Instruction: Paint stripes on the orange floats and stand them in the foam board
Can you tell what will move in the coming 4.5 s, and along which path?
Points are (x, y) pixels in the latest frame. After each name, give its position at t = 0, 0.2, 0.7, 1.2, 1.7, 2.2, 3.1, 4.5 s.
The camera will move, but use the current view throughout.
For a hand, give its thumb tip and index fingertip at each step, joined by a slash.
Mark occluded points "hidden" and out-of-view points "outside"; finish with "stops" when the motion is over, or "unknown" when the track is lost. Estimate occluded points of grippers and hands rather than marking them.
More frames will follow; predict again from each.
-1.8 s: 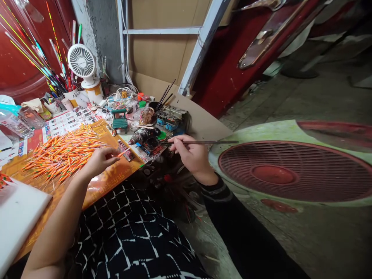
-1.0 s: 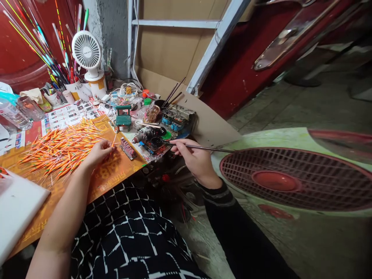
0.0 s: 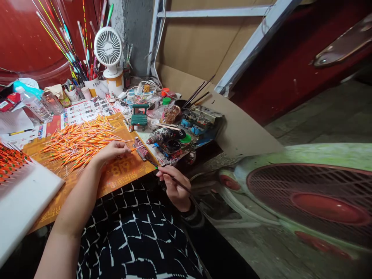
thin dark paintbrush: (171, 177) (168, 180) (155, 179) (154, 178) (154, 177) (142, 186) stops
right hand: (165, 175)/(158, 170) (159, 174)/(152, 170) (148, 173)/(143, 166) (147, 172)/(141, 166) (148, 173)/(143, 166) (137, 182)/(132, 174) stops

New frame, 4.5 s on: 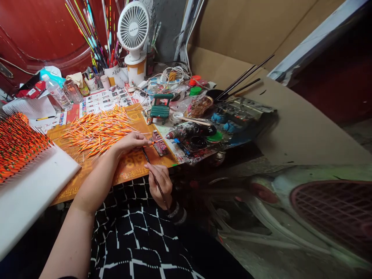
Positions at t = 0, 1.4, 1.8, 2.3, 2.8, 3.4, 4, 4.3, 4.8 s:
thin dark paintbrush: (155, 179) (175, 161) (164, 165) (134, 189) (139, 182) (145, 186) (162, 181) (171, 178) (174, 174)
orange fishing float: (149, 143) (146, 146) (135, 151) (89, 169) (3, 201) (5, 194) hidden hidden hidden
orange fishing float: hidden hidden hidden hidden hidden hidden hidden (134, 134) (146, 141)
left hand: (156, 144)/(143, 147) (149, 147)/(138, 150) (138, 152)/(136, 155) (91, 170)/(92, 172) (12, 198)/(14, 198) (12, 196)/(14, 195) (97, 146)/(97, 149) (133, 134)/(133, 135) (147, 143)/(143, 144)
right hand: (150, 173)/(147, 165) (168, 156)/(164, 146) (155, 156)/(149, 153) (122, 181)/(119, 177) (129, 182)/(130, 174) (131, 180)/(131, 174) (152, 173)/(147, 166) (164, 175)/(157, 168) (167, 170)/(161, 164)

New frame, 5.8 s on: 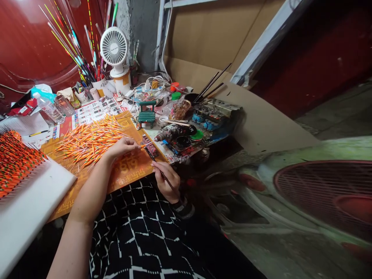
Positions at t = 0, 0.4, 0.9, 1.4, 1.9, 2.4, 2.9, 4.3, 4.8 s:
thin dark paintbrush: (163, 175) (162, 176) (162, 176) (148, 185) (147, 184) (144, 185) (140, 186) (145, 174) (131, 196)
orange fishing float: (141, 146) (141, 146) (141, 146) (140, 148) (140, 148) (140, 148) (140, 148) (125, 163) (48, 189)
left hand: (142, 148)/(136, 152) (143, 147)/(136, 153) (143, 147)/(137, 153) (144, 150)/(136, 153) (145, 150)/(135, 153) (145, 150)/(137, 153) (145, 150)/(136, 154) (128, 167)/(127, 166) (53, 194)/(53, 195)
right hand: (157, 170)/(151, 163) (155, 169)/(149, 162) (155, 168)/(150, 161) (143, 180)/(138, 172) (142, 179)/(138, 169) (140, 180)/(135, 169) (137, 182)/(129, 172) (133, 166)/(129, 166) (117, 191)/(113, 187)

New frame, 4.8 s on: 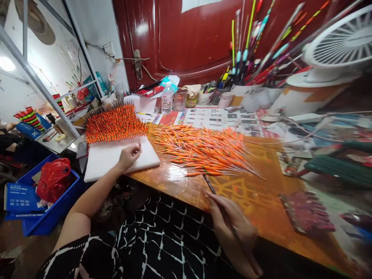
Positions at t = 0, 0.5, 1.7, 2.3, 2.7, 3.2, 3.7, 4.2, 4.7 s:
thin dark paintbrush: (229, 222) (221, 215) (310, 256) (334, 260) (348, 271) (356, 274) (330, 259) (329, 258) (292, 246)
orange fishing float: (140, 147) (100, 143) hidden hidden hidden hidden hidden hidden hidden
orange fishing float: hidden hidden (233, 151) (289, 172) (290, 186) (302, 187) (303, 188) (304, 188) (307, 191)
left hand: (142, 153)/(140, 154) (104, 145)/(104, 145) (229, 150)/(230, 153) (278, 172)/(274, 171) (286, 188)/(277, 188) (306, 193)/(277, 187) (310, 193)/(280, 191) (317, 195)/(278, 190) (322, 197)/(278, 188)
right hand: (208, 200)/(206, 194) (207, 203)/(205, 196) (289, 236)/(281, 219) (312, 242)/(307, 224) (324, 249)/(314, 230) (333, 250)/(331, 233) (315, 238)/(315, 221) (313, 237)/(311, 219) (277, 230)/(282, 216)

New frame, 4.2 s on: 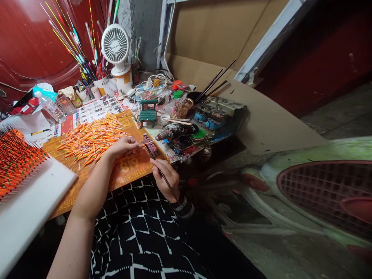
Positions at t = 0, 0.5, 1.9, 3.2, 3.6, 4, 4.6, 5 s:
thin dark paintbrush: (162, 174) (153, 181) (143, 185) (148, 182) stops
right hand: (156, 167)/(150, 160) (147, 176)/(142, 169) (138, 179)/(132, 170) (143, 177)/(139, 167) stops

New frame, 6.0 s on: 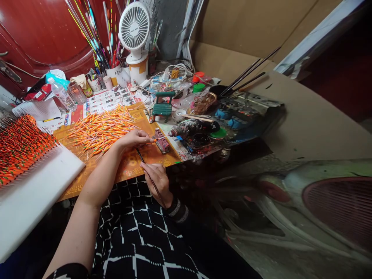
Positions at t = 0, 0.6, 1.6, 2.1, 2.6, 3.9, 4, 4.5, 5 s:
thin dark paintbrush: (151, 178) (174, 159) (131, 186) (135, 186) (139, 185) (247, 144) (247, 142) (253, 152) (274, 153)
orange fishing float: (152, 140) (149, 141) (84, 169) (7, 198) (8, 197) hidden hidden hidden hidden
orange fishing float: hidden hidden hidden hidden hidden (120, 120) (121, 119) (152, 129) (155, 132)
left hand: (157, 142)/(146, 145) (151, 143)/(143, 146) (86, 175)/(87, 175) (14, 197)/(16, 197) (13, 199)/(16, 198) (120, 128)/(121, 127) (122, 127)/(122, 126) (151, 133)/(150, 134) (155, 137)/(152, 137)
right hand: (146, 173)/(141, 163) (168, 155)/(163, 145) (118, 181)/(115, 176) (122, 181)/(120, 176) (126, 179)/(123, 175) (218, 136)/(209, 138) (218, 136)/(209, 138) (222, 139)/(212, 138) (236, 140)/(223, 140)

